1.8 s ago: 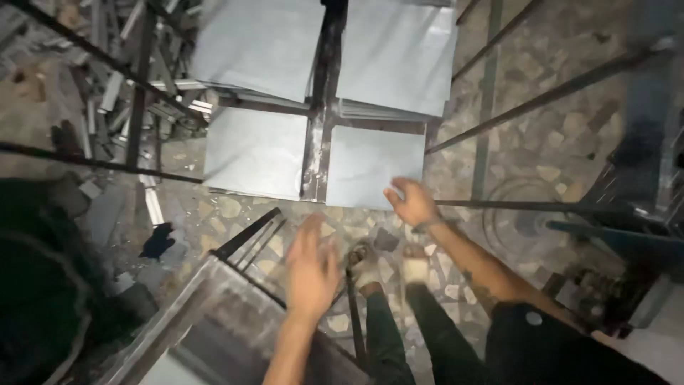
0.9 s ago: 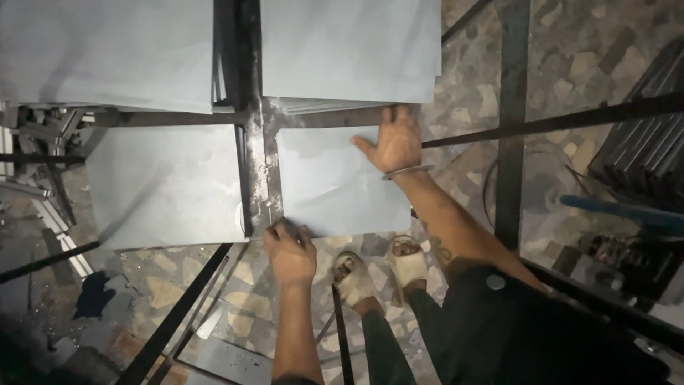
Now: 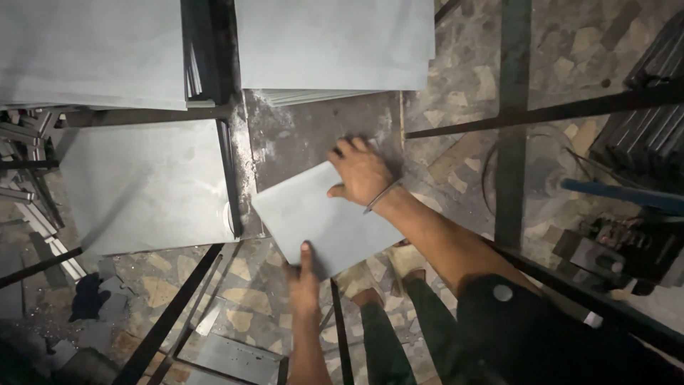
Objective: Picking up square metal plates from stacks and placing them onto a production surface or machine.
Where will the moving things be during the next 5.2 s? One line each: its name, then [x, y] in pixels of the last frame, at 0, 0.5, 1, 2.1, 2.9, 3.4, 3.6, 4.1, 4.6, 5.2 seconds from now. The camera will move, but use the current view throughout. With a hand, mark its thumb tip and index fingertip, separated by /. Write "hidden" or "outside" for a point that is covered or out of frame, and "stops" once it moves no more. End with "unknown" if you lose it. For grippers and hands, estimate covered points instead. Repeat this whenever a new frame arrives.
bundle of gray square metal plates: [329, 217] [333, 211] [336, 252] outside outside outside outside outside outside outside
left hand: [304, 248]/[296, 255] [307, 251]/[293, 249] [307, 300]/[305, 300] outside outside outside outside outside outside outside
right hand: [331, 192]/[333, 156] [346, 157]/[371, 132] [342, 184]/[366, 167] unknown

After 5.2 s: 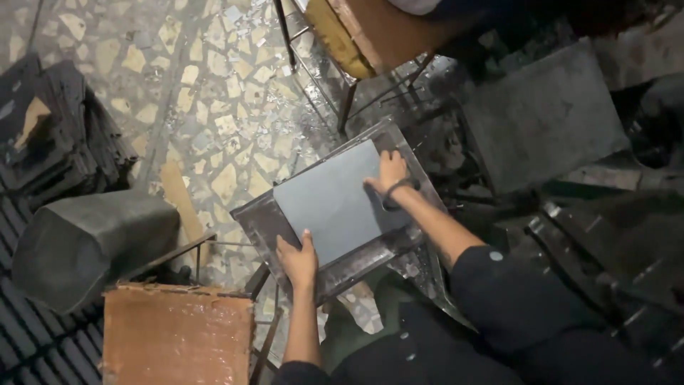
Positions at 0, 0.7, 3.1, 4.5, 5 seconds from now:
left hand: [307, 233]/[279, 236] [314, 201]/[296, 177] unknown
right hand: [367, 181]/[384, 159] [370, 185]/[381, 165] outside outside outside

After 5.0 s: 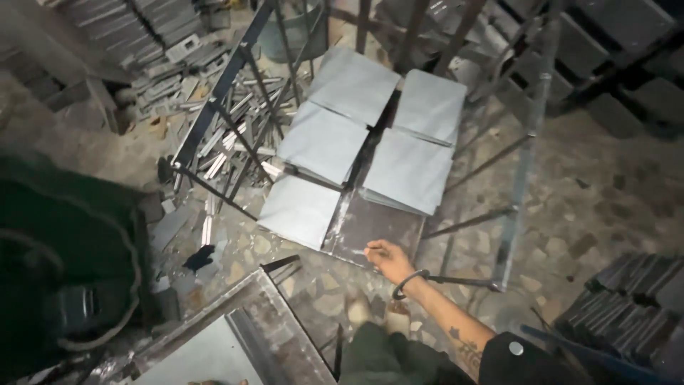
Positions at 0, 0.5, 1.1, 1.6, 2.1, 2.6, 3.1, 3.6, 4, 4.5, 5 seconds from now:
bundle of gray square metal plates: [300, 212] [300, 212] [301, 210] [300, 208] [304, 211] [323, 231] [335, 237] [339, 248] [345, 262] [346, 261] [336, 255]
right hand: [366, 255]/[368, 246] [349, 229]/[353, 224] [314, 205]/[323, 187] [308, 203]/[323, 188] [313, 207]/[328, 193] [330, 223]/[334, 199] [356, 222]/[368, 217] [352, 229]/[358, 219] [347, 239]/[353, 222] [342, 234]/[354, 230] [335, 219]/[348, 215]

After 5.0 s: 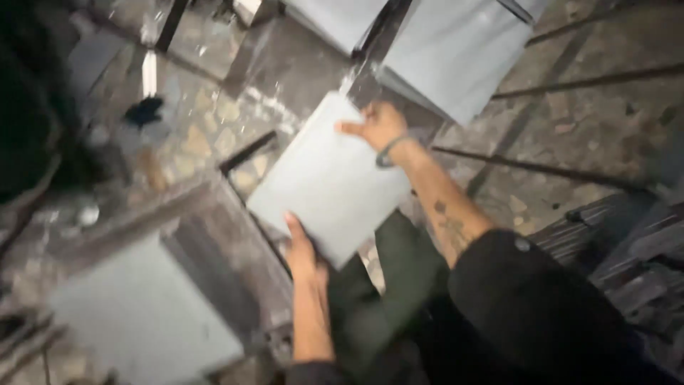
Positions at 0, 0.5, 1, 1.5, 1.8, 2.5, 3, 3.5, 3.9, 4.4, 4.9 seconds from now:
bundle of gray square metal plates: [331, 180] [328, 345] outside outside outside outside outside outside outside outside outside
left hand: [283, 202]/[294, 225] outside outside outside outside outside outside outside outside outside outside
right hand: [339, 127]/[359, 121] [326, 293]/[362, 258] outside outside outside outside outside outside outside outside outside

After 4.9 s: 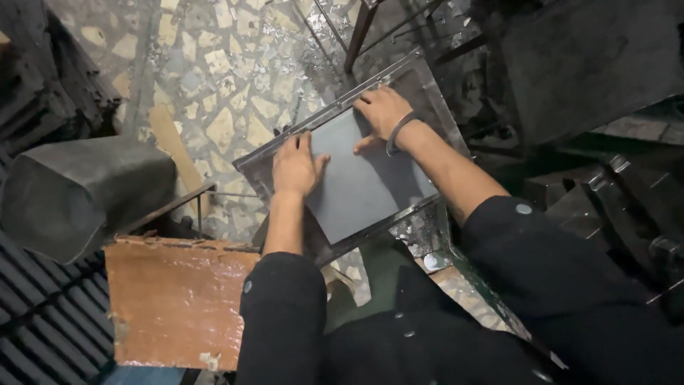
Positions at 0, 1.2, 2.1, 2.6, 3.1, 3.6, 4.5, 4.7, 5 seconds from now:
left hand: [327, 157]/[308, 133] [331, 204]/[308, 204] outside outside outside outside outside outside outside
right hand: [361, 152]/[358, 105] [379, 141]/[404, 127] outside outside outside outside outside outside outside

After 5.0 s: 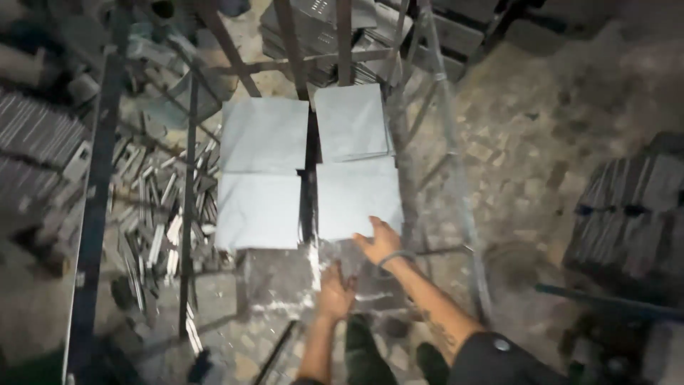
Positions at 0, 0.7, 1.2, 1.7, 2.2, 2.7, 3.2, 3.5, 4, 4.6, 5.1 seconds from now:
bundle of gray square metal plates: [358, 199] [360, 201] [357, 197] [353, 196] [351, 201] [352, 204] [354, 213] [350, 218] [348, 227] [347, 236] [350, 229]
left hand: [354, 279]/[338, 264] [334, 220]/[325, 230] [334, 211]/[324, 221] [331, 209]/[322, 217] [332, 202]/[317, 217] [328, 200]/[314, 219] [331, 218]/[318, 244] [326, 231]/[318, 248] [324, 240]/[317, 257] [323, 257]/[313, 271] [319, 199]/[305, 195]
right hand: [356, 238]/[373, 221] [382, 191]/[402, 187] [378, 191]/[401, 192] [375, 189]/[399, 197] [370, 196]/[396, 202] [378, 218]/[401, 231] [379, 222]/[395, 242] [380, 236]/[391, 243] [380, 237]/[392, 241] [378, 228]/[388, 241] [379, 234]/[390, 248]

